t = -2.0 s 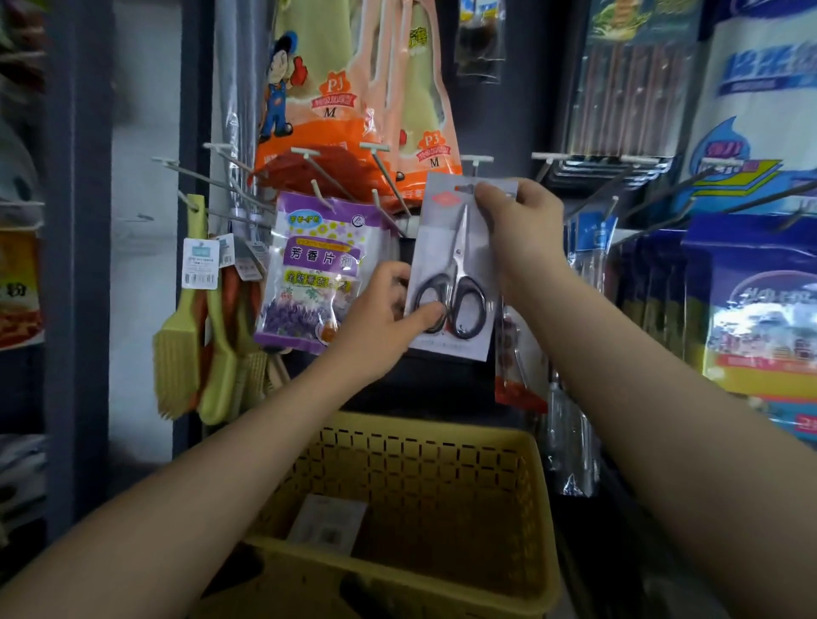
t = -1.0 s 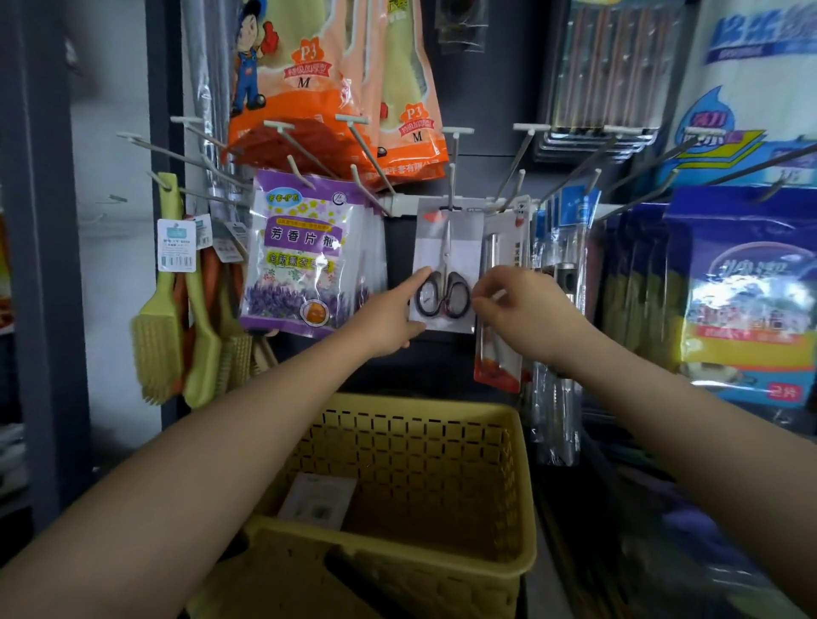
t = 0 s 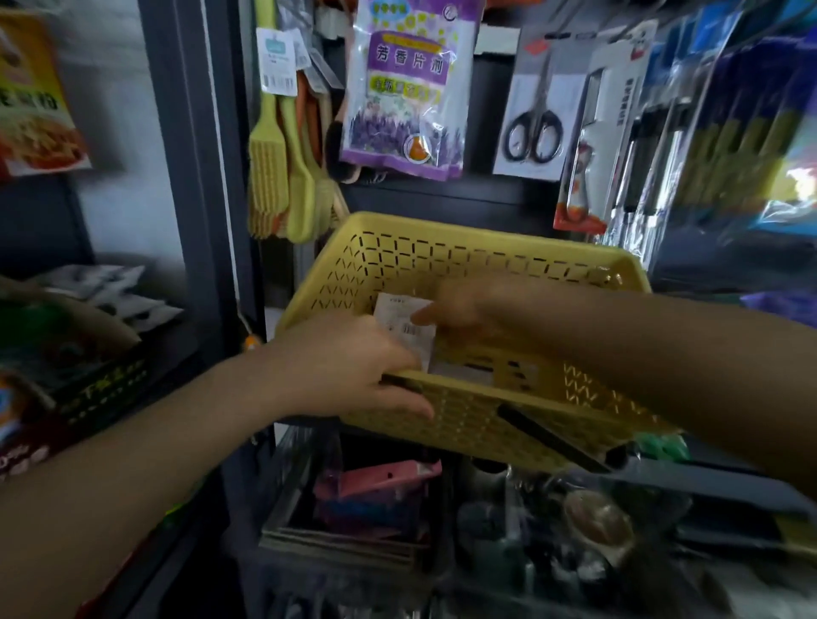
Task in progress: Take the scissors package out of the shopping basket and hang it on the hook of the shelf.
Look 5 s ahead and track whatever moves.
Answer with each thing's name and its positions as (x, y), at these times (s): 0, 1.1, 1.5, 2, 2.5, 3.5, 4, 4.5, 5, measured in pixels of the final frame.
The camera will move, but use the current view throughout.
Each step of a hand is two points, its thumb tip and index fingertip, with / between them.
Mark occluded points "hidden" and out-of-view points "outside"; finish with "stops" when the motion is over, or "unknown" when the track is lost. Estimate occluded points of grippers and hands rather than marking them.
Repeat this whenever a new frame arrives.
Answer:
yellow plastic shopping basket: (470, 345) (452, 337) (452, 337) (452, 337) (452, 337) (452, 337) (461, 338) (476, 342) (483, 353)
packaged black-handled scissors: (406, 329) (580, 201) (536, 180) (577, 134) (557, 73) (558, 79) (543, 92) (553, 97) (553, 97)
packaged black-handled scissors: hidden hidden hidden hidden hidden hidden hidden (470, 362) (460, 390)
left hand: (440, 414)/(410, 394) (531, 245)/(537, 140) (529, 199)/(529, 173) (522, 150)/(519, 88) (527, 173)/(529, 163) (538, 273)/(534, 247) (517, 305)/(490, 307) (428, 405)/(421, 382) (425, 421)/(413, 408)
right hand: (413, 305)/(427, 313) (563, 197)/(559, 208) (579, 161)/(552, 177) (606, 60)/(606, 54) outside outside (577, 51)/(574, 59) (426, 351)/(395, 309) (450, 401)/(468, 392)

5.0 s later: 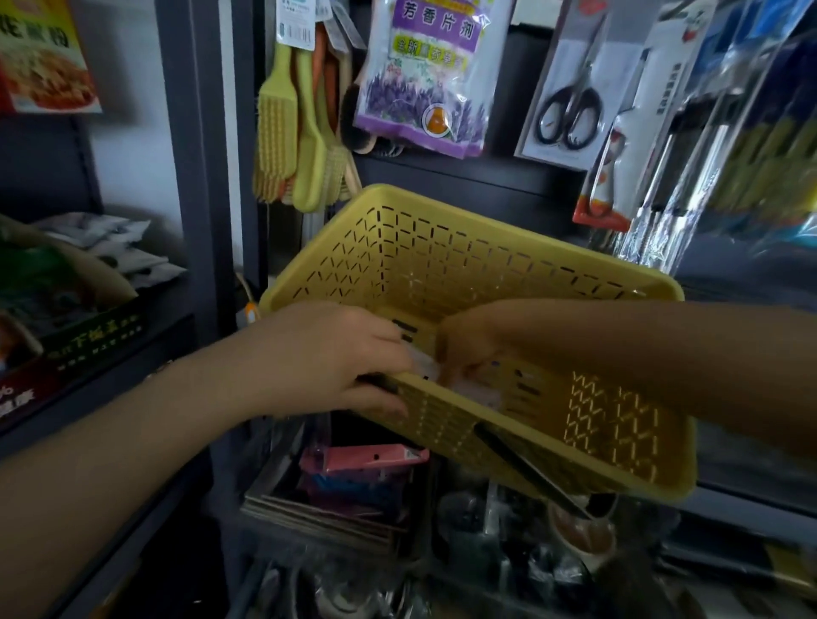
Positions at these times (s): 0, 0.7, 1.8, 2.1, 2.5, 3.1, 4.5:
yellow plastic shopping basket: (483, 345) (458, 318) (454, 312) (454, 312) (454, 312) (454, 312) (481, 328)
packaged black-handled scissors: (453, 380) (513, 247) (612, 123) (638, 48) (617, 45) (587, 85) (583, 83)
left hand: (410, 408)/(400, 393) (451, 314)/(431, 301) (581, 146)/(575, 101) (613, 108)/(581, 19) (606, 110)/(577, 10) (557, 149)/(551, 90) (426, 407)/(385, 374)
right hand: (442, 390)/(463, 382) (494, 246)/(479, 240) (634, 48)/(625, 48) outside outside (633, 46)/(633, 44) (440, 355)/(450, 352)

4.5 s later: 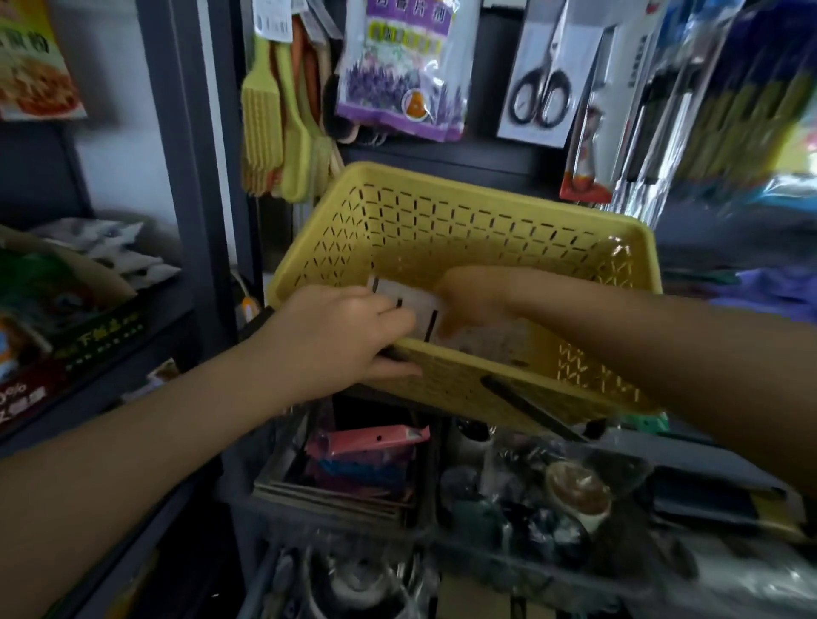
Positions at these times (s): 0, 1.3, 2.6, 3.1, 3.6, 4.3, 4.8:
yellow plastic shopping basket: (470, 300) (457, 290) (448, 289) (449, 282) (447, 285) stops
packaged black-handled scissors: (437, 322) (506, 86) (566, 28) (569, 23) (567, 23) (534, 60) (514, 85)
left hand: (419, 370)/(379, 344) (505, 137)/(509, 90) (517, 239)/(495, 242) (519, 223)/(507, 226) (524, 222)/(506, 227) (505, 163)/(494, 113) (495, 163)/(490, 157)
right hand: (433, 329)/(442, 326) (552, 94)/(531, 74) outside outside outside outside outside

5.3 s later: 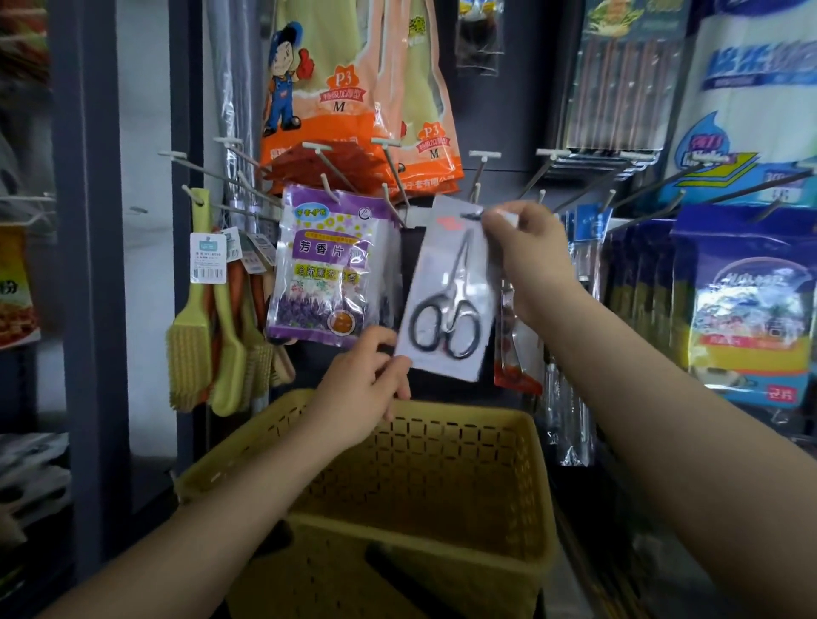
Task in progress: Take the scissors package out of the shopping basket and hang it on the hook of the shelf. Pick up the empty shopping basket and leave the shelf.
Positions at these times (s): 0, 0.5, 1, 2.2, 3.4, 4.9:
yellow plastic shopping basket: (380, 513) (380, 513) (380, 513) (380, 513) outside outside
packaged black-handled scissors: (453, 288) (467, 257) (455, 254) (458, 279) (458, 279) hidden
left hand: (413, 354)/(410, 344) (413, 367)/(416, 373) (410, 370)/(415, 376) (394, 376)/(396, 381) unknown
right hand: (484, 214)/(486, 216) (497, 178)/(499, 181) (475, 187)/(475, 186) (383, 446)/(413, 444) outside unknown

